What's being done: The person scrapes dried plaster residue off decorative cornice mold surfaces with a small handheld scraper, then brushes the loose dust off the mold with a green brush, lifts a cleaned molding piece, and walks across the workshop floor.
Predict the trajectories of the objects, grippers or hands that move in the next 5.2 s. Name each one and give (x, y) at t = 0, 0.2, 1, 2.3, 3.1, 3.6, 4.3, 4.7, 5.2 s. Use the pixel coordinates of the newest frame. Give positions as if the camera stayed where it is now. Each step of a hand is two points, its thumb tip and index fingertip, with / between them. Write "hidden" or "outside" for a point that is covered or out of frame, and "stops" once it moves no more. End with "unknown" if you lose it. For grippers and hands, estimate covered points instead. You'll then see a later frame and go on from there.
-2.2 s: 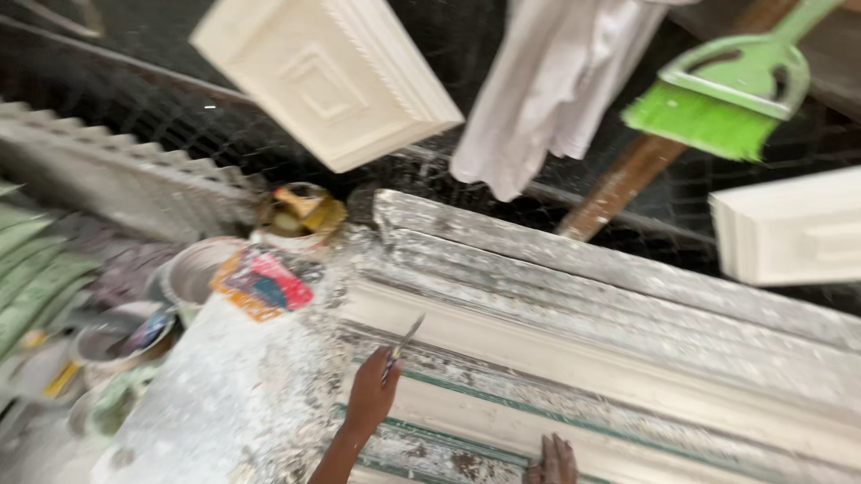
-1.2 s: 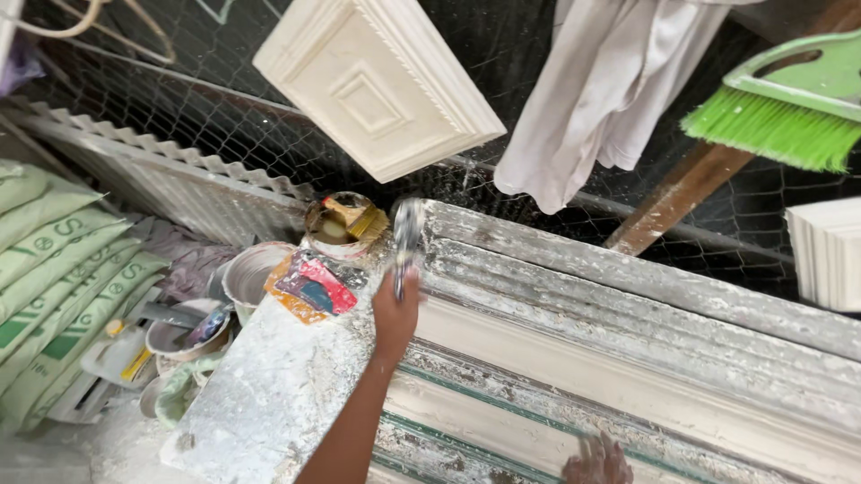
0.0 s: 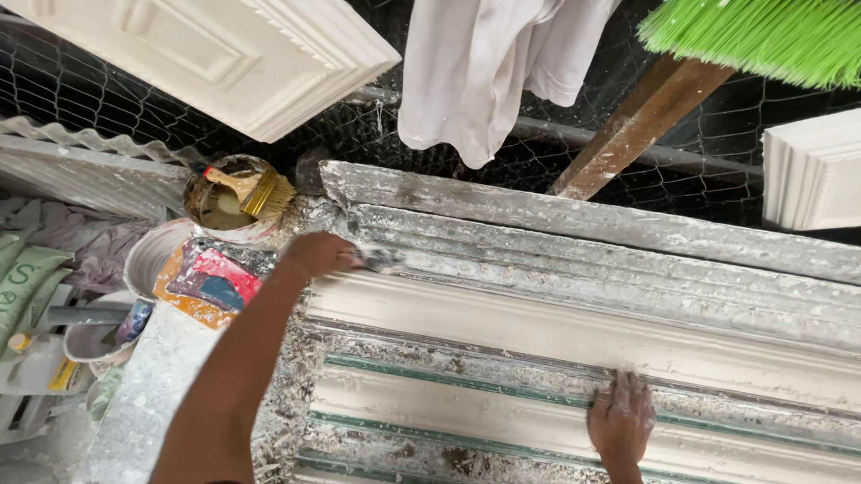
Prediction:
small metal scraper with purple handle: (363, 259) (483, 288) (505, 289) (584, 306) (527, 280) (666, 308) (545, 289) (601, 302) (706, 327)
left hand: (360, 266)/(356, 258) (466, 293)/(461, 287) (496, 292)/(491, 296) (566, 297)/(557, 299) (517, 289)/(511, 287) (653, 313)/(646, 309) (526, 285)/(528, 280) (567, 301)/(590, 297) (688, 329)/(688, 324)
right hand: (597, 386)/(617, 365) (602, 391)/(615, 369) (601, 395)/(617, 370) (592, 395)/(608, 372) (581, 383)/(604, 362) (581, 388)/(607, 360) (785, 422)/(799, 391) stops

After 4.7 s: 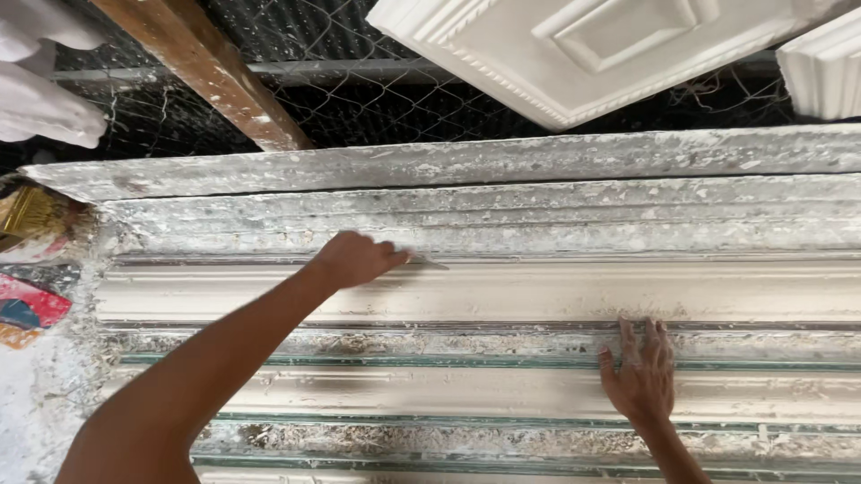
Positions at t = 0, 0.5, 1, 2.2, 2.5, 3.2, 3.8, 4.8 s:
small metal scraper with purple handle: (412, 258) (502, 267) (452, 268) (519, 253) (541, 258) (700, 265) (539, 254) (569, 253)
left hand: (371, 263)/(400, 255) (482, 272)/(486, 266) (431, 273)/(452, 266) (502, 261)/(495, 263) (532, 269)/(531, 259) (685, 272)/(679, 268) (532, 256)/(523, 243) (565, 260)/(553, 256)
right hand: (603, 348)/(625, 315) (603, 352)/(624, 320) (607, 350)/(627, 322) (608, 348)/(632, 321) (612, 354)/(634, 323) (658, 362)/(668, 328) (825, 352)/(836, 324) (828, 354)/(838, 324)

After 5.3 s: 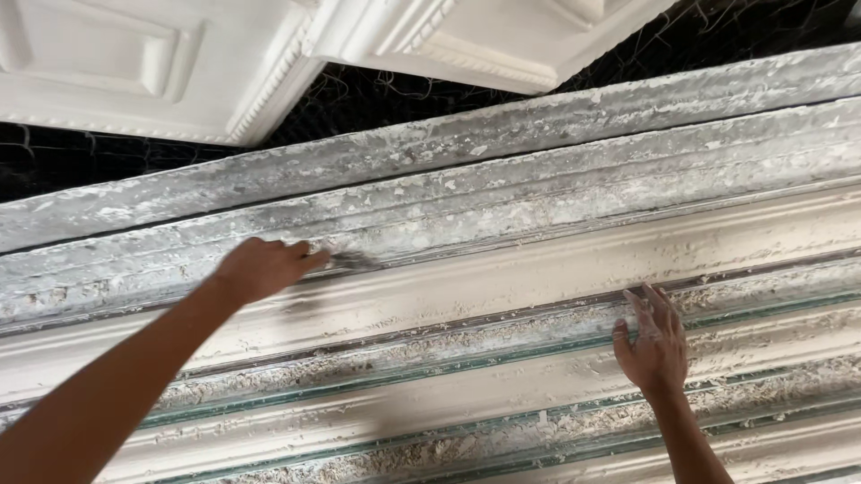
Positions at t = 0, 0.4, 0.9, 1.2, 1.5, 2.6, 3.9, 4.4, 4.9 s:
small metal scraper with purple handle: (334, 261) (368, 258) (393, 249) (432, 239) (309, 272) (579, 244) (640, 231) (553, 244) (716, 207)
left hand: (296, 262)/(331, 248) (330, 254)/(366, 244) (364, 250)/(397, 238) (412, 251)/(425, 232) (301, 286)/(313, 263) (539, 252)/(540, 249) (638, 250)/(633, 237) (532, 247)/(554, 237) (697, 213)/(710, 212)
right hand: (621, 321)/(631, 291) (620, 320)/(630, 289) (621, 320)/(634, 291) (624, 320)/(632, 289) (621, 322)/(628, 290) (618, 321)/(624, 292) (753, 301)/(759, 272) (772, 293)/(778, 264) (786, 296)/(788, 264)

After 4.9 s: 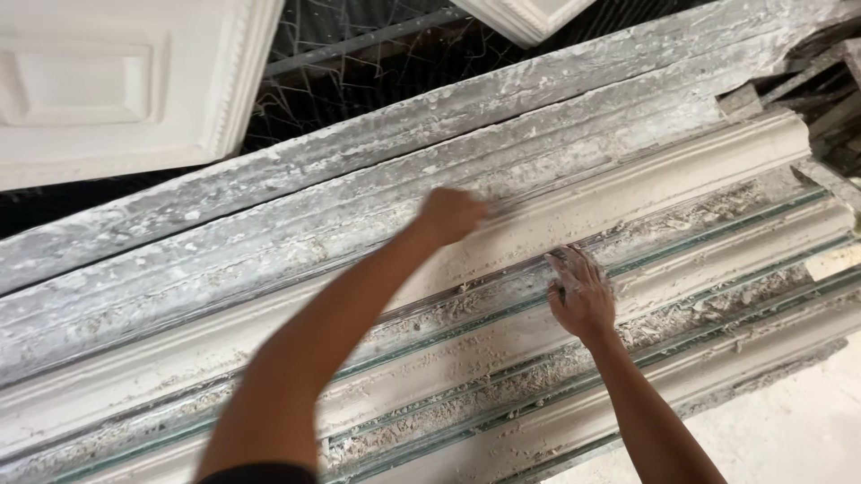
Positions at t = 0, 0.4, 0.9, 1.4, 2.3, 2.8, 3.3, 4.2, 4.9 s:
small metal scraper with purple handle: (491, 210) (289, 264) (426, 219) (523, 185) (585, 165) (509, 211) (514, 209) (561, 193) (573, 188)
left hand: (475, 218)/(489, 215) (269, 276)/(273, 261) (415, 228)/(418, 221) (512, 188)/(500, 192) (578, 180)/(570, 175) (508, 222)/(495, 211) (509, 217)/(512, 204) (539, 202)/(541, 190) (548, 197)/(549, 189)
right hand: (553, 283)/(551, 254) (547, 281)/(550, 252) (548, 280)/(550, 251) (537, 290)/(543, 257) (680, 233)/(682, 204) (666, 237)/(675, 205) (661, 238)/(673, 207) stops

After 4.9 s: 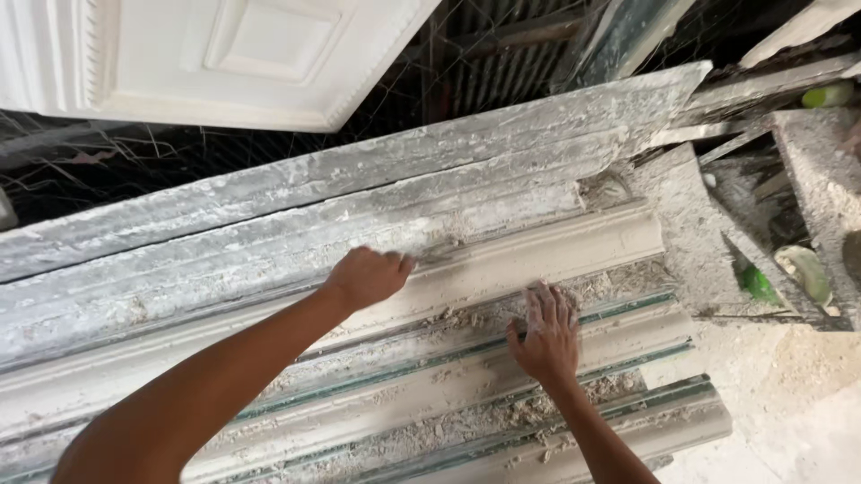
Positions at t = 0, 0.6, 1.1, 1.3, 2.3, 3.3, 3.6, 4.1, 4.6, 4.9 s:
small metal scraper with purple handle: (420, 261) (414, 262) (444, 256) (455, 255) hidden (413, 369) (338, 467) outside outside outside
left hand: (391, 269)/(393, 259) (386, 269)/(406, 251) (406, 270)/(428, 252) (411, 269)/(431, 252) (582, 213)/(578, 219) (418, 391)/(404, 366) (356, 481)/(341, 450) outside outside outside
right hand: (512, 324)/(533, 292) (511, 321)/(530, 288) (514, 324)/(530, 290) (510, 326)/(527, 296) (512, 332)/(527, 300) (530, 311)/(533, 287) (475, 341)/(477, 317) outside outside outside

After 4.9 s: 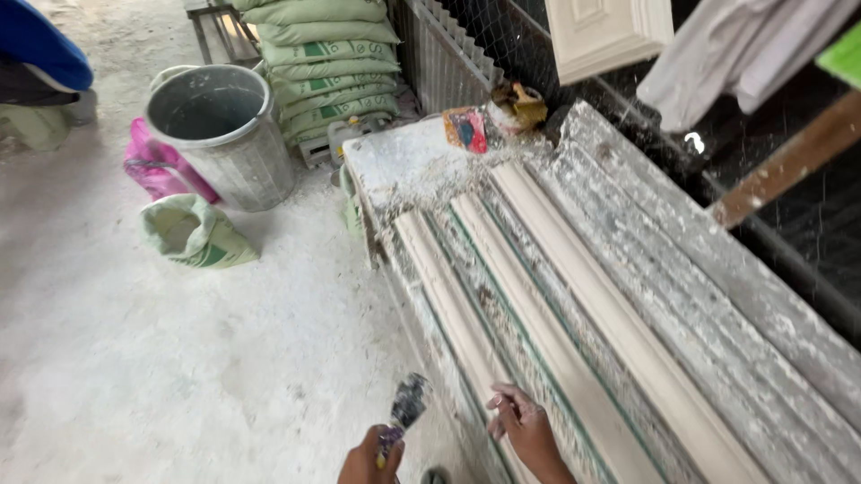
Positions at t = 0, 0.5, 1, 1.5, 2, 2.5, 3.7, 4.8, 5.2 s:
small metal scraper with purple handle: (400, 422) (421, 210) (455, 145) stops
green hand brush: (844, 50) (844, 50) (844, 50) outside (587, 255) (465, 176) (511, 176) (515, 182) (616, 240)
left hand: (399, 435)/(387, 422) (424, 229)/(413, 224) (467, 155)/(457, 140) (762, 79)/(786, 65) (587, 223)/(596, 230) (471, 188)/(466, 193) (523, 169)/(534, 157) (546, 194)/(542, 190) (603, 239)/(597, 241)
right hand: (501, 401)/(494, 390) (494, 298)/(492, 298) (602, 275)/(608, 277) outside (630, 279)/(628, 279) (527, 301)/(536, 296) (531, 306)/(557, 307) (604, 362)/(626, 358) (666, 378)/(687, 372)

